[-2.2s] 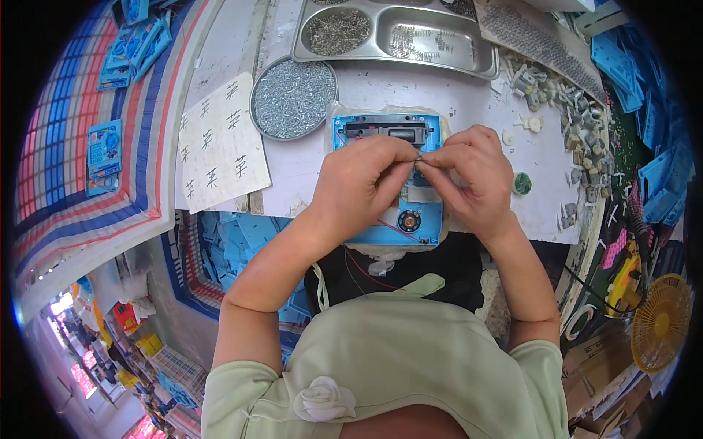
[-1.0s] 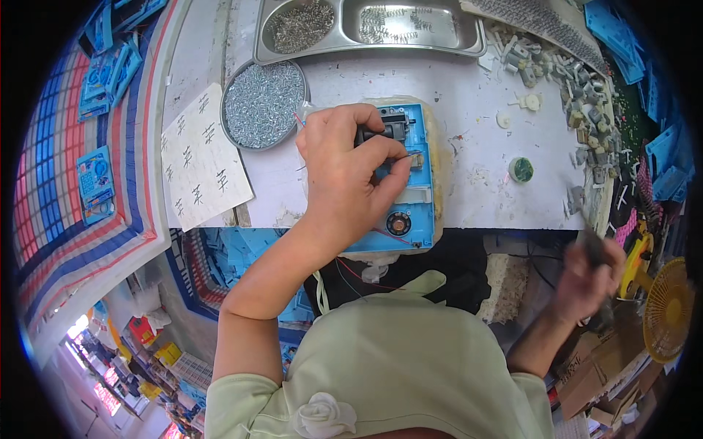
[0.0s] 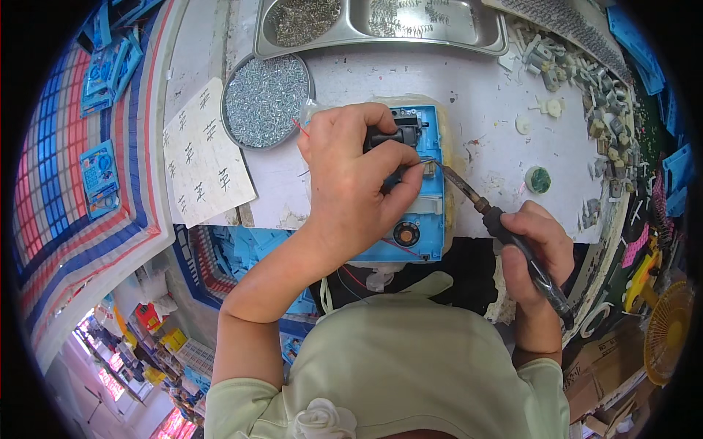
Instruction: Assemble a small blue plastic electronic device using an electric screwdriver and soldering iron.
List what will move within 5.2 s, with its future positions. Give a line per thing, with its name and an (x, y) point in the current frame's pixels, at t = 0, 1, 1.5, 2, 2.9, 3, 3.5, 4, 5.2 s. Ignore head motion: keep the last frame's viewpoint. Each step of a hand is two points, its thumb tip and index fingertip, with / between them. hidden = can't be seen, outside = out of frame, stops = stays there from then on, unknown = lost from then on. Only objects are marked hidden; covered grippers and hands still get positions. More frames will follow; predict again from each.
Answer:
black soldering iron: (512, 238) (519, 244) (520, 249) (508, 254) (505, 262) (507, 261) (513, 247) (429, 175) (389, 150)
thin red wire: (302, 130) (302, 130) (302, 130) (302, 130) (302, 130) (302, 130) (334, 165) (367, 178) (347, 164)
left hand: (407, 172)/(408, 162) (408, 172)/(407, 160) (406, 185)/(410, 175) (408, 187)/(412, 175) (409, 184)/(415, 173) (411, 188)/(415, 170) (323, 173)/(327, 167) (379, 179)/(377, 171) (368, 164)/(368, 156)
right hand: (500, 245)/(508, 215) (508, 249)/(519, 219) (508, 252)/(518, 225) (493, 258)/(503, 231) (492, 259)/(499, 237) (495, 257)/(504, 236) (506, 252)/(522, 219) (412, 186)/(411, 124) (386, 153)/(362, 98)

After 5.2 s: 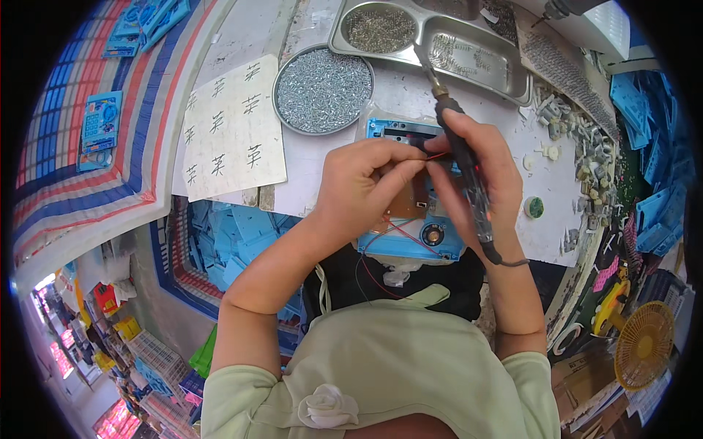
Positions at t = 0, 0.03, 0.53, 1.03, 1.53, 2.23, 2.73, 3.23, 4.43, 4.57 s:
black soldering iron: (464, 156) (461, 154) (460, 146) (465, 147) (470, 142) (473, 150) (516, 195) (494, 234) (489, 230) (489, 229)
thin red wire: (431, 158) (428, 158) (415, 154) (419, 155) (426, 152) (428, 161) (423, 163) stops
left hand: (415, 169)/(414, 162) (415, 168)/(414, 161) (401, 162)/(400, 151) (404, 161)/(405, 149) (411, 159)/(413, 145) (419, 168)/(416, 160) (415, 171)/(411, 164) (414, 166)/(408, 161) stops
right hand: (437, 162)/(447, 113) (435, 161)/(444, 112) (433, 156)/(441, 106) (433, 155)/(447, 107) (435, 153)/(453, 106) (440, 162)/(455, 119) (476, 200)/(509, 168) (477, 231)/(491, 211) (473, 230)/(487, 211) (473, 228)/(484, 210)

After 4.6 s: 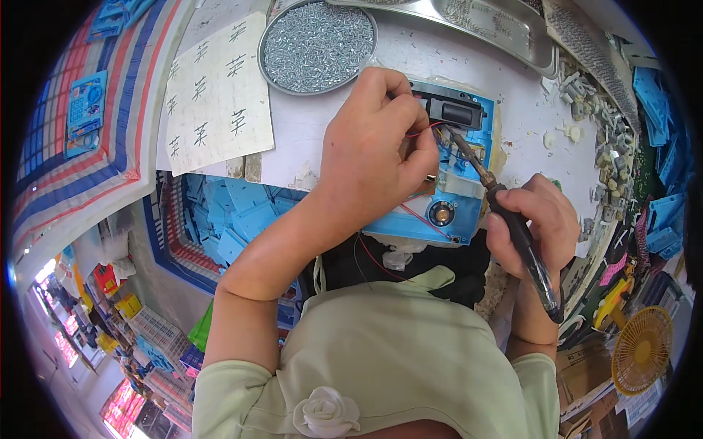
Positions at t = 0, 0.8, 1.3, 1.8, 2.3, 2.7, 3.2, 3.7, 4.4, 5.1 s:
black soldering iron: (509, 214) (506, 213) (513, 216) (510, 206) (510, 205) (525, 220) (530, 223) (525, 217) (541, 216) (530, 217)
left hand: (419, 133)/(416, 126) (420, 133)/(417, 126) (420, 132)/(418, 125) (422, 131)/(416, 125) (422, 130)/(417, 124) (422, 130)/(417, 124) (423, 130)/(417, 124) (422, 133)/(417, 123) (427, 136)/(433, 124) (420, 136)/(420, 130)
right hand: (489, 210)/(505, 192) (486, 206)/(501, 190) (491, 213)/(506, 194) (490, 200)/(501, 182) (490, 200)/(501, 179) (507, 219)/(524, 200) (512, 220)/(530, 202) (505, 217)/(522, 196) (519, 211)/(541, 189) (509, 210)/(526, 190)

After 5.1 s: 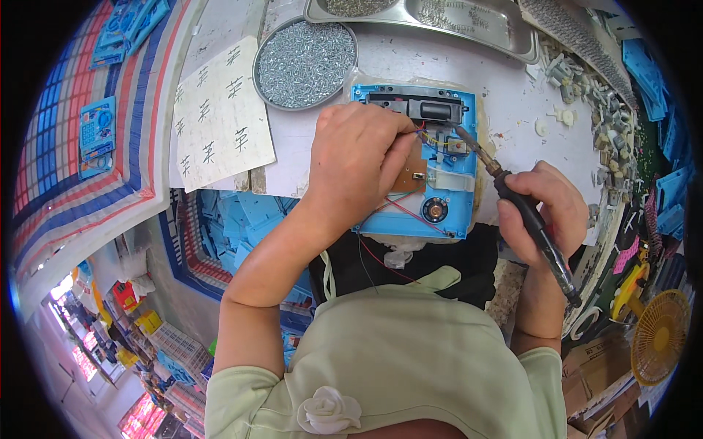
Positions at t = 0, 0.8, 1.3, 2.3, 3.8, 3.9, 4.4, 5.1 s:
black soldering iron: (521, 204) (498, 197) (499, 195) (524, 213) (549, 184) (548, 185) (568, 241) (518, 248)
left hand: (407, 137)/(405, 132) (409, 131)/(406, 128) (411, 131)/(405, 130) (411, 131)/(405, 129) (446, 173)/(452, 167) (441, 172)/(448, 164) (430, 194)/(437, 185) (423, 197)/(433, 189)
right hand: (500, 200)/(513, 177) (477, 194)/(480, 172) (478, 192)/(483, 171) (504, 211)/(520, 190) (529, 190)/(547, 154) (525, 191)/(545, 154) (563, 243)/(572, 217) (501, 249)/(517, 243)

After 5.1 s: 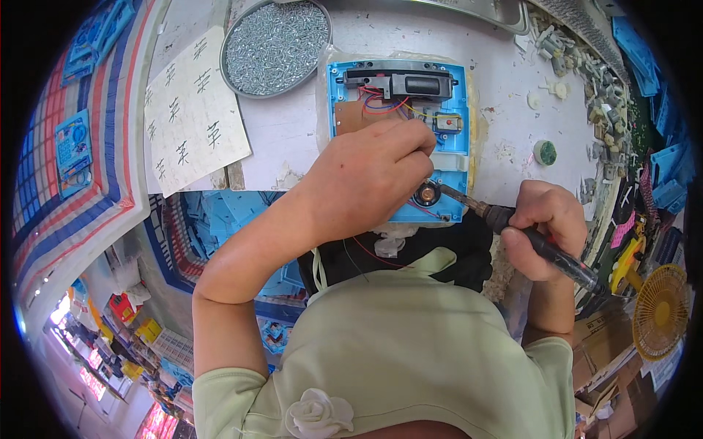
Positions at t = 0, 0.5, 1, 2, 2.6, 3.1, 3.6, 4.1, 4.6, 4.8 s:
black soldering iron: (518, 229) (517, 229) (539, 237) (528, 237) (529, 244) (584, 240) (660, 283) (658, 234) stops
left hand: (413, 179)/(423, 171) (412, 179)/(423, 170) (411, 181)/(425, 171) (411, 188)/(426, 178) (409, 190)/(426, 179) (404, 204)/(435, 192) (407, 202)/(419, 185) (383, 200)/(396, 170) (419, 153)/(438, 131) (422, 152)/(440, 128)
right hand: (500, 230)/(518, 224) (495, 230)/(513, 224) (523, 238)/(544, 227) (500, 235)/(520, 228) (497, 243)/(518, 236) (575, 245)/(588, 235) (663, 283)/(659, 287) (622, 241)/(618, 220) (453, 125)/(477, 130) (460, 126)/(478, 130)

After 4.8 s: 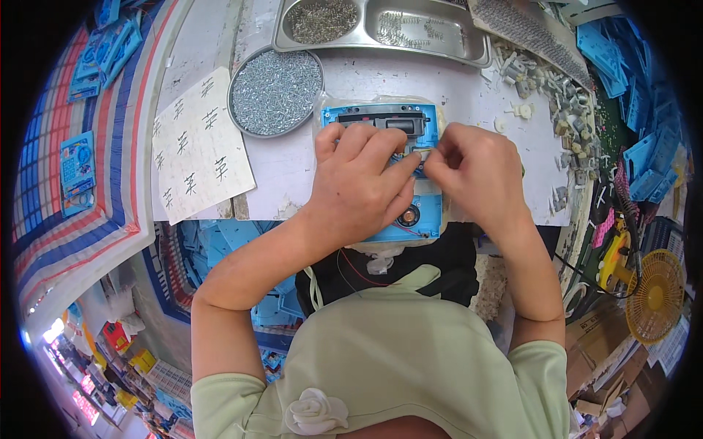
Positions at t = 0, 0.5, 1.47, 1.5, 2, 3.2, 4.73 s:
blue plastic back cover: hidden hidden hidden hidden (397, 111) (386, 164) (391, 173)
left hand: (403, 181)/(416, 159) (399, 176)/(405, 161) (408, 143)/(418, 125) (409, 142)/(418, 117) (368, 148)/(350, 107) (337, 184)/(321, 145) (271, 95)/(263, 104)

